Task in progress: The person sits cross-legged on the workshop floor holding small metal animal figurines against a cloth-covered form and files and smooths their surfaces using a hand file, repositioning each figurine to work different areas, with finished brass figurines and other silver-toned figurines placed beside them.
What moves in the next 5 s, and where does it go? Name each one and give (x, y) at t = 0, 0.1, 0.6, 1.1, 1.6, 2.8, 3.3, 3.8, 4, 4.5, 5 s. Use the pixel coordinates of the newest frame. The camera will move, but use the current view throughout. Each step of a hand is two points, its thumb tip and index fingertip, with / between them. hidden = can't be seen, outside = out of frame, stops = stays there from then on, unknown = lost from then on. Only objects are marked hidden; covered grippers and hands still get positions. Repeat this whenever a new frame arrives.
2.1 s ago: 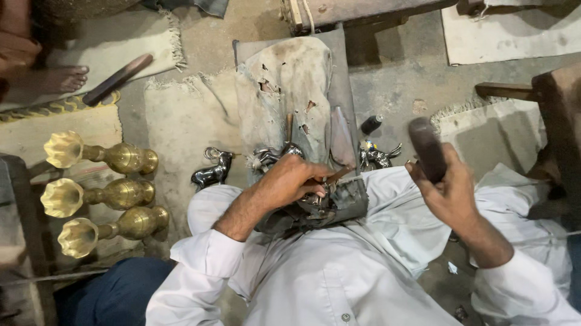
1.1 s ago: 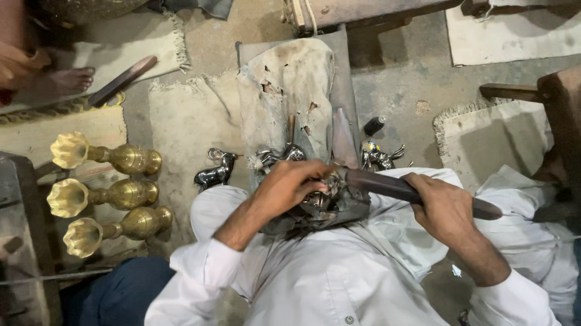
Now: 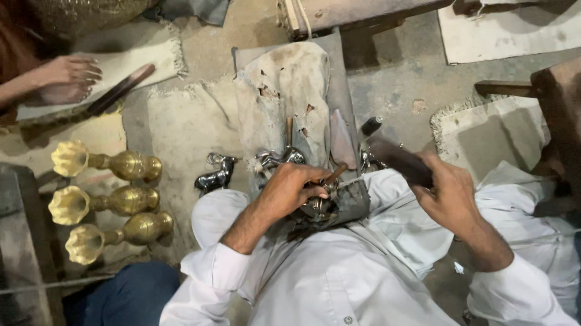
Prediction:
dark wooden striking stick: (413, 169) (414, 185) (401, 202) (410, 196) (390, 172) (436, 209) (395, 227) hidden hidden hidden (376, 244)
small brown chisel: (334, 176) (335, 184) (337, 189) (343, 189) (297, 176) (342, 198) (208, 151) (198, 143) (195, 140) (187, 134) (250, 178)
large silver horned animal figurine: (295, 171) (293, 171) (292, 171) (293, 171) (295, 175) (294, 172) (295, 183) stops
left hand: (326, 196)/(332, 176) (326, 198)/(334, 178) (324, 201)/(334, 187) (326, 201)/(332, 188) (310, 191)/(299, 182) (326, 205)/(340, 193) (223, 162)/(225, 155) (271, 164)/(269, 155) (245, 138)/(242, 131) (202, 131)/(195, 126) (260, 176)/(259, 173)
right hand: (414, 187)/(410, 162) (412, 191)/(413, 169) (407, 213)/(405, 192) (406, 201)/(412, 185) (390, 180)/(384, 158) (406, 209)/(411, 199) (389, 219)/(395, 208) (327, 196)/(334, 180) (331, 198)/(336, 182) (330, 196)/(333, 182) (327, 186)/(322, 178)

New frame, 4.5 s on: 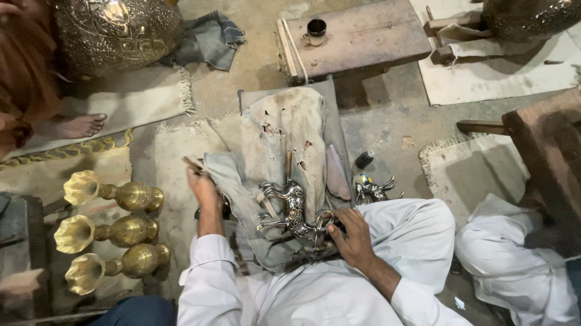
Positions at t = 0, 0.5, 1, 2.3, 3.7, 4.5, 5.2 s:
small brown chisel: (193, 167) (252, 208) (223, 234) (263, 218) (302, 271) (291, 240) (290, 242)
large silver horned animal figurine: (295, 214) (295, 212) (296, 215) (296, 200) stops
pale rope loop: (222, 181) hidden hidden (268, 215) (318, 255) (326, 226) (326, 227)
left hand: (207, 164)/(201, 159) (262, 206)/(260, 204) (239, 229)/(234, 234) (266, 221)/(268, 205) (300, 269)/(302, 257) (290, 241)/(289, 229) (286, 242)/(290, 228)
right hand: (329, 226)/(332, 213) (325, 217)/(321, 209) (336, 211)/(328, 207) (317, 215)/(306, 201) (324, 238)/(318, 229) (357, 176)/(367, 173) (351, 171)/(359, 169)

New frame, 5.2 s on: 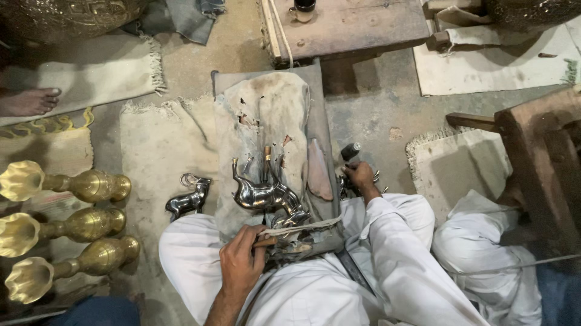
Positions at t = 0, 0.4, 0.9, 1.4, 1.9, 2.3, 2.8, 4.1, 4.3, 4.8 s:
small brown chisel: (263, 243) (263, 243) (263, 244) (264, 244) (263, 245) (257, 247) (226, 211) hidden hidden hidden
pale rope loop: (302, 227) (301, 229) (301, 236) (302, 235) (303, 235) (295, 240) (271, 222) (261, 219) stops
left hand: (259, 242)/(263, 228) (259, 243)/(263, 227) (263, 237)/(264, 228) (265, 237)/(264, 228) (263, 238)/(263, 229) (261, 242)/(261, 234) (233, 213)/(233, 202) (246, 170)/(243, 157) (238, 187)/(235, 177) (250, 181)/(252, 171)
right hand: (334, 163)/(342, 160) (356, 167)/(367, 150) (424, 219)/(425, 215) (392, 252)/(394, 252) (393, 268)/(394, 269) (433, 264)/(434, 265) (315, 219)/(315, 205) (306, 209)/(308, 200) stops

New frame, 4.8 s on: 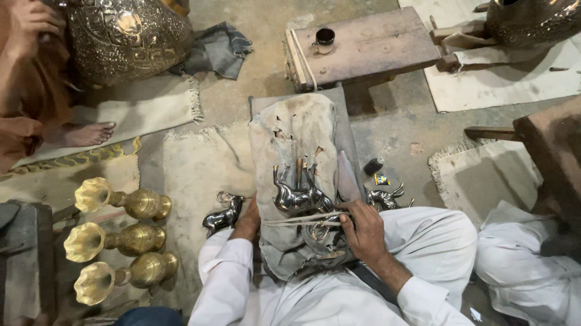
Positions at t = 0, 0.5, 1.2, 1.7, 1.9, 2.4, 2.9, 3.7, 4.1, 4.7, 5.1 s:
dark wooden striking stick: (372, 281) (372, 281) (372, 281) (372, 281) (387, 283) (425, 243) (427, 160) (409, 141) (403, 134) (411, 135) (413, 158)
small brown chisel: hidden hidden (250, 204) (206, 205) (239, 186) (317, 163) (329, 165) (315, 166) (305, 166) (324, 170) (313, 172)
large silver horned animal figurine: (303, 200) (304, 201) (303, 202) (302, 201) (302, 201) (311, 205) (312, 206) stops
pale rope loop: (302, 220) (302, 221) (306, 220) (324, 221) stops
left hand: (284, 195)/(284, 186) (274, 196)/(273, 189) (259, 199)/(257, 184) (223, 208)/(216, 199) (258, 201)/(248, 183) (321, 180)/(315, 164) (326, 182)/(326, 166) (318, 182)/(312, 169) (314, 183)/(304, 170) (322, 188)/(321, 171) (315, 190)/(311, 174)
right hand: (341, 214)/(341, 207) (340, 217)/(341, 209) (333, 228)/(342, 213) (381, 222)/(381, 219) (366, 270)/(368, 257) (409, 247)/(404, 244) (397, 171)/(396, 151) (387, 149)/(382, 124) (379, 155)/(374, 135) (398, 157)/(396, 140) (394, 177)/(394, 160)

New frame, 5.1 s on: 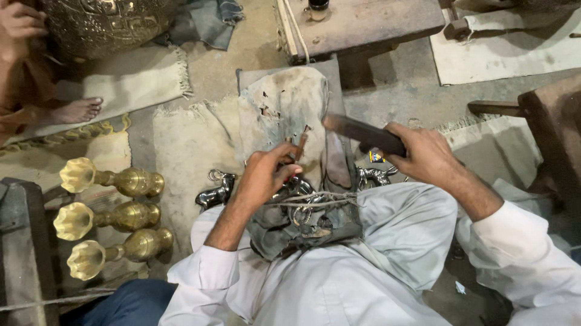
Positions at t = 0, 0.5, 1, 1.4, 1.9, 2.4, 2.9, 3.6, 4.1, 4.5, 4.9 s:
dark wooden striking stick: (386, 142) (354, 112) (356, 110) (374, 122) (385, 141) (384, 145) (346, 111) (334, 103) (380, 143) (378, 147) (364, 137)
small brown chisel: (300, 150) (289, 154) (279, 155) (297, 157) (304, 159) (302, 157) (290, 160) (283, 164) (304, 163) (302, 165) (290, 168)
left hand: (301, 169)/(297, 153) (294, 170)/(285, 156) (291, 169)/(278, 162) (298, 174)/(292, 157) (303, 176)/(300, 159) (300, 177)/(299, 159) (294, 177)/(286, 162) (292, 178)/(280, 168) (302, 181)/(301, 164) (300, 184)/(298, 169) (295, 182)/(287, 169)
right hand: (385, 156)/(386, 137) (367, 129)/(355, 105) (362, 119)/(350, 100) (375, 130)/(361, 111) (387, 149)/(379, 122) (387, 154)/(381, 132) (360, 129)/(357, 107) (347, 122)/(350, 97) (387, 150)/(375, 126) (387, 158)/(377, 133) (370, 147)/(354, 123)

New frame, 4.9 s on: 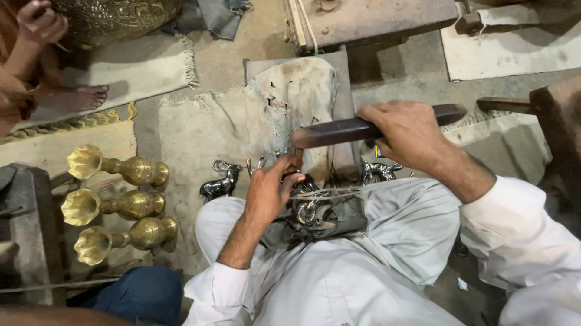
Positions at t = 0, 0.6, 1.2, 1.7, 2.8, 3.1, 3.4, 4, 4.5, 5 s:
dark wooden striking stick: (379, 126) (375, 120) (387, 120) (397, 163) (378, 102) (378, 117) (394, 136) (362, 186) (346, 199) (362, 190)
small brown chisel: (297, 159) (284, 161) (306, 160) (318, 168) (293, 147) (309, 145) (322, 156) (250, 159) (266, 137) (275, 128)
large silver horned animal figurine: (304, 190) (305, 191) (304, 191) (300, 193) (303, 188) (299, 188) (295, 189) (293, 188) (293, 181) (304, 177)
left hand: (301, 174)/(294, 161) (296, 174)/(284, 167) (308, 177)/(302, 162) (309, 180)/(312, 162) (301, 165)/(292, 150) (307, 168)/(305, 147) (312, 175)/(320, 154) (270, 162)/(258, 153) (287, 144)/(278, 137) (293, 143)/(286, 130)
right hand: (378, 140)/(364, 115) (373, 135)/(359, 110) (394, 137)/(381, 116) (403, 173)/(393, 146) (369, 116)/(348, 98) (383, 139)/(374, 115) (389, 156)/(394, 135) (352, 203)/(353, 185) (332, 214)/(329, 199) (347, 202)/(344, 192)

